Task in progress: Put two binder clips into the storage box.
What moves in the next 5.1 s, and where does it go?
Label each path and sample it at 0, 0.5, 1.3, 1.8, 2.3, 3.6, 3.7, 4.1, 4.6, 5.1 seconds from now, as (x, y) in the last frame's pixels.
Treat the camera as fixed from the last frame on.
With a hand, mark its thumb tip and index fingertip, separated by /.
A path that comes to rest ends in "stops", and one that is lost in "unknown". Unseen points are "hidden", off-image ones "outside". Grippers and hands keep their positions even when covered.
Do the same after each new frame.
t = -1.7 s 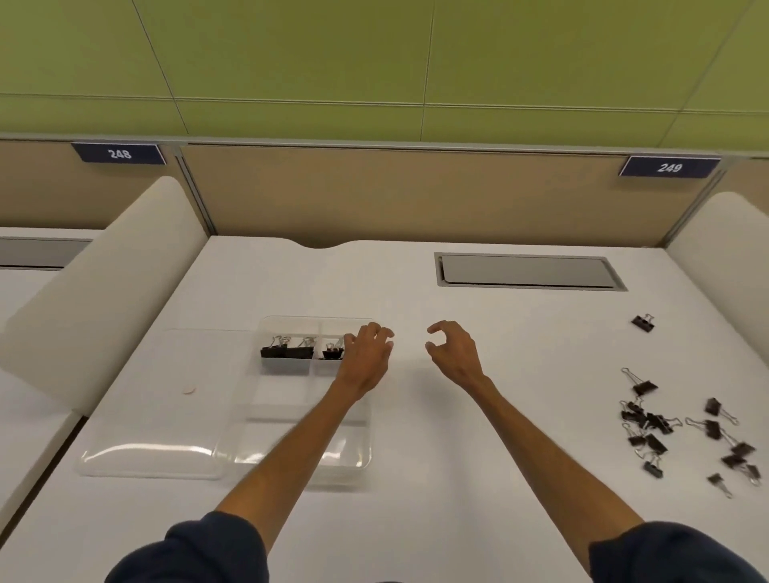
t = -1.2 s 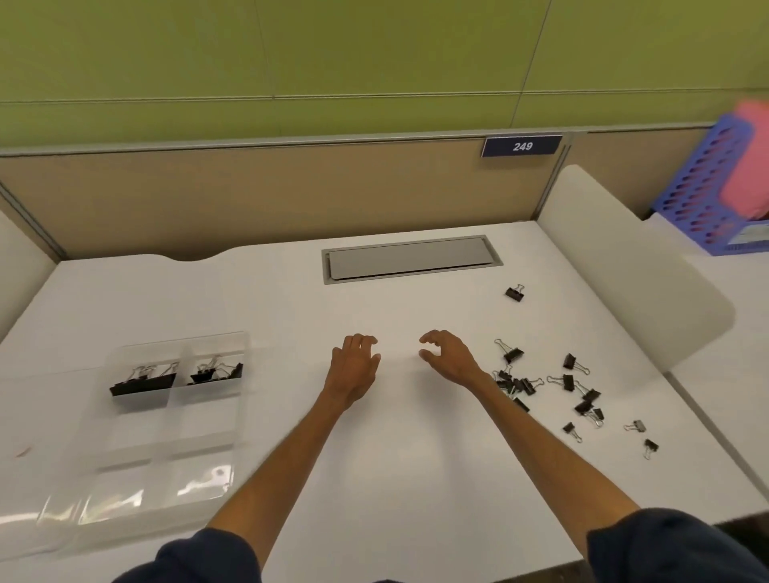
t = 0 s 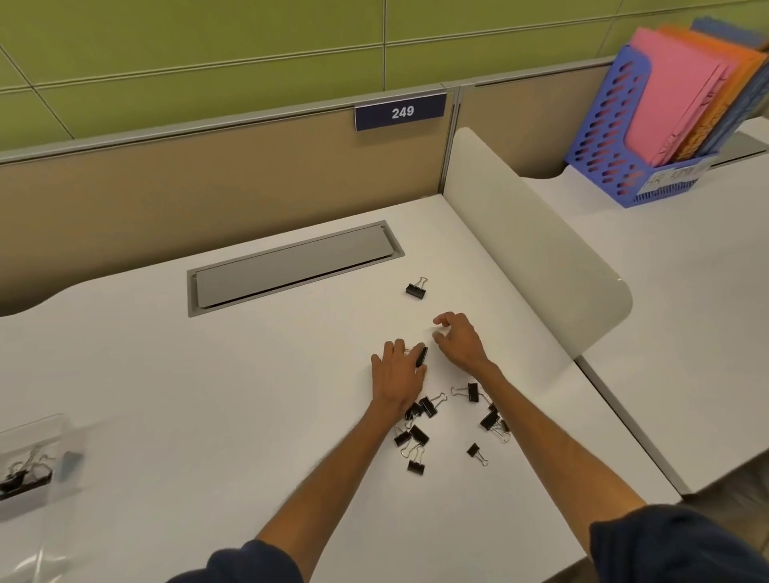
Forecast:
black binder clip: (421, 356) (384, 355) (315, 369) (192, 394) (38, 451) hidden hidden hidden hidden hidden
black binder clip: (416, 290) (413, 288) (345, 326) (223, 363) (78, 423) hidden hidden hidden hidden hidden
left hand: (419, 365)/(419, 349) (366, 367)/(387, 351) (289, 393)/(312, 367) (164, 432)/(186, 401) (10, 487)/(31, 447) (104, 472)/(120, 452) (129, 461)/(147, 445) (222, 441)/(236, 431) (319, 418)/(330, 413) (415, 413)/(404, 396)
right hand: (438, 334)/(436, 323) (408, 312)/(417, 285) (347, 338)/(347, 324) (228, 376)/(222, 362) (83, 432)/(80, 421) (182, 418)/(181, 403) (210, 413)/(207, 399) (317, 405)/(316, 389) (420, 407)/(412, 392) (491, 415)/(468, 385)

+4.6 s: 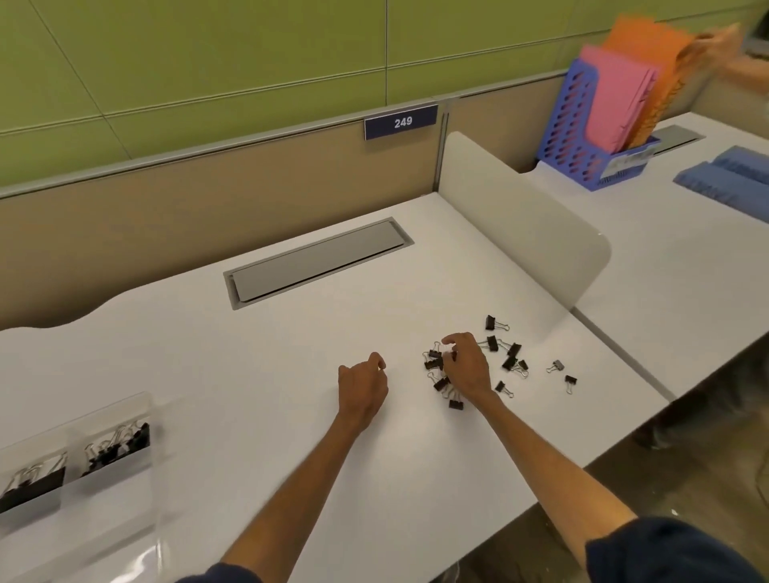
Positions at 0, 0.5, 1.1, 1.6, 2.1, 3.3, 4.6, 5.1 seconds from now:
black binder clip: (457, 358) (457, 358) (459, 353) (462, 357) (443, 341) (263, 368) outside outside
black binder clip: (491, 344) (491, 344) (492, 342) (483, 347) (471, 337) (292, 356) (36, 519) (26, 542)
left hand: (371, 373)/(378, 369) (450, 360)/(437, 350) (459, 356)/(455, 355) (458, 357)/(463, 353) (423, 371)/(452, 341) (249, 396)/(263, 367) outside outside
right hand: (452, 356)/(444, 345) (511, 357)/(489, 337) (509, 347)/(492, 337) (489, 348)/(482, 341) (478, 343)/(471, 331) (294, 363)/(283, 353) (23, 535)/(22, 519) (17, 554)/(22, 541)

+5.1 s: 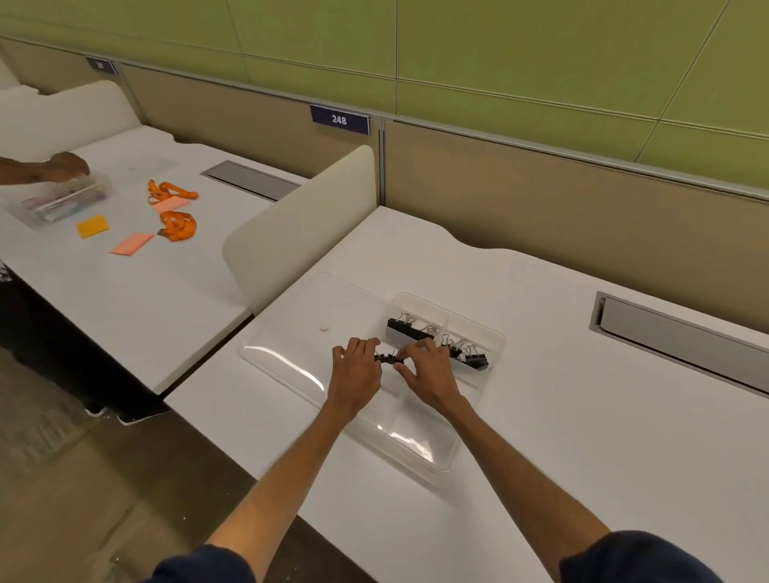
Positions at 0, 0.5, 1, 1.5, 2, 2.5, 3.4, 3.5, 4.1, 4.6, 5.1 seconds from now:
black binder clip: outside outside outside outside hidden hidden hidden hidden outside outside (651, 473)
black binder clip: outside outside outside outside outside outside outside outside outside outside (700, 498)
left hand: (375, 366)/(376, 348) (380, 365)/(383, 346) (458, 370)/(465, 356) (592, 427)/(592, 419) (714, 533)/(717, 523) outside outside outside outside outside (653, 483)/(653, 471)
right hand: (396, 363)/(399, 358) (428, 360)/(418, 357) (503, 377)/(490, 369) (650, 460)/(637, 447) outside outside outside outside outside outside (704, 515)/(705, 489)

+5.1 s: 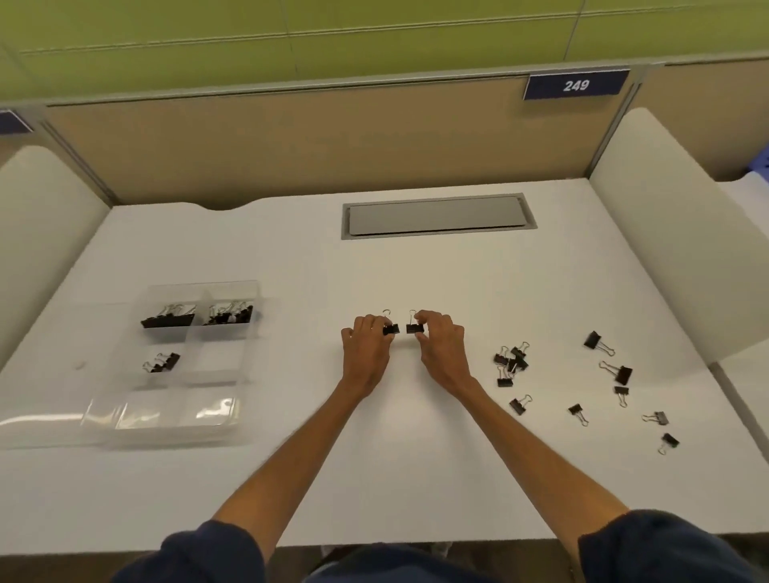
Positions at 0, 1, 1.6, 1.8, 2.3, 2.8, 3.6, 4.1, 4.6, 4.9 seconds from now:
black binder clip: (390, 328) (150, 348) hidden hidden hidden hidden hidden hidden hidden hidden
black binder clip: (415, 327) (187, 329) hidden hidden hidden hidden hidden hidden hidden hidden
left hand: (387, 334)/(387, 326) (159, 356)/(152, 347) (113, 382)/(105, 365) (116, 389)/(115, 376) (178, 354)/(175, 347) (280, 338)/(283, 333) (421, 347)/(428, 340) (501, 352)/(512, 344) (543, 354)/(580, 342) (561, 343)/(601, 333)
right hand: (423, 336)/(416, 319) (195, 334)/(181, 318) (158, 357)/(137, 333) (180, 352)/(160, 336) (242, 327)/(227, 319) (331, 325)/(318, 316) (499, 354)/(487, 337) (592, 367)/(578, 354) (649, 403)/(622, 372) (633, 386)/(619, 371)

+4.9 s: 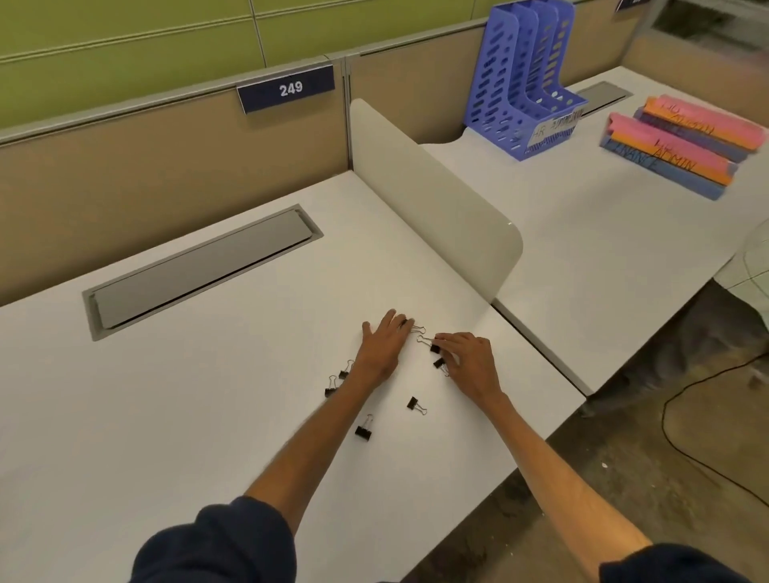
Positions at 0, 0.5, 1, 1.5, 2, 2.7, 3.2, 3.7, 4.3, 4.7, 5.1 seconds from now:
black binder clip: (406, 325) (390, 342) (385, 345) (335, 355) (245, 385) (122, 419) outside outside outside hidden hidden
black binder clip: (435, 347) (431, 341) (430, 336) (375, 343) (292, 365) (155, 402) (41, 444) outside outside hidden hidden
left hand: (379, 346)/(407, 319) (390, 351)/(375, 347) (383, 353)/(376, 359) (328, 365)/(338, 356) (249, 397)/(247, 381) (125, 430)/(121, 421) outside outside outside outside outside
right hand: (449, 354)/(434, 345) (438, 346)/(430, 340) (437, 345)/(427, 330) (380, 351)/(372, 339) (296, 374)/(281, 360) (146, 414)/(134, 406) (28, 464)/(7, 459) outside outside outside outside

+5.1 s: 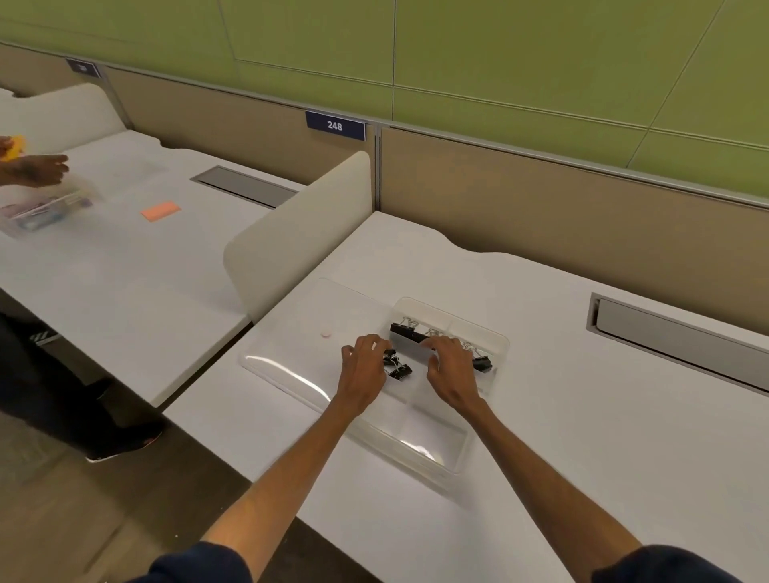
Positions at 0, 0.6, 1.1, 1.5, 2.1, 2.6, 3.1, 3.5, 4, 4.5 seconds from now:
black binder clip: hidden hidden hidden hidden outside outside outside outside (651, 465) (530, 399)
black binder clip: hidden hidden hidden hidden outside outside outside outside (701, 494) (562, 413)
left hand: (367, 367)/(387, 350) (469, 374)/(475, 371) (580, 450)/(587, 450) (679, 515)/(689, 521) outside outside outside outside/(764, 571) (649, 468)/(650, 464) (530, 402)/(528, 397)
right hand: (439, 362)/(424, 346) (545, 406)/(528, 384) (683, 491)/(672, 472) outside outside outside outside outside (692, 504)/(711, 503) (557, 424)/(566, 421)

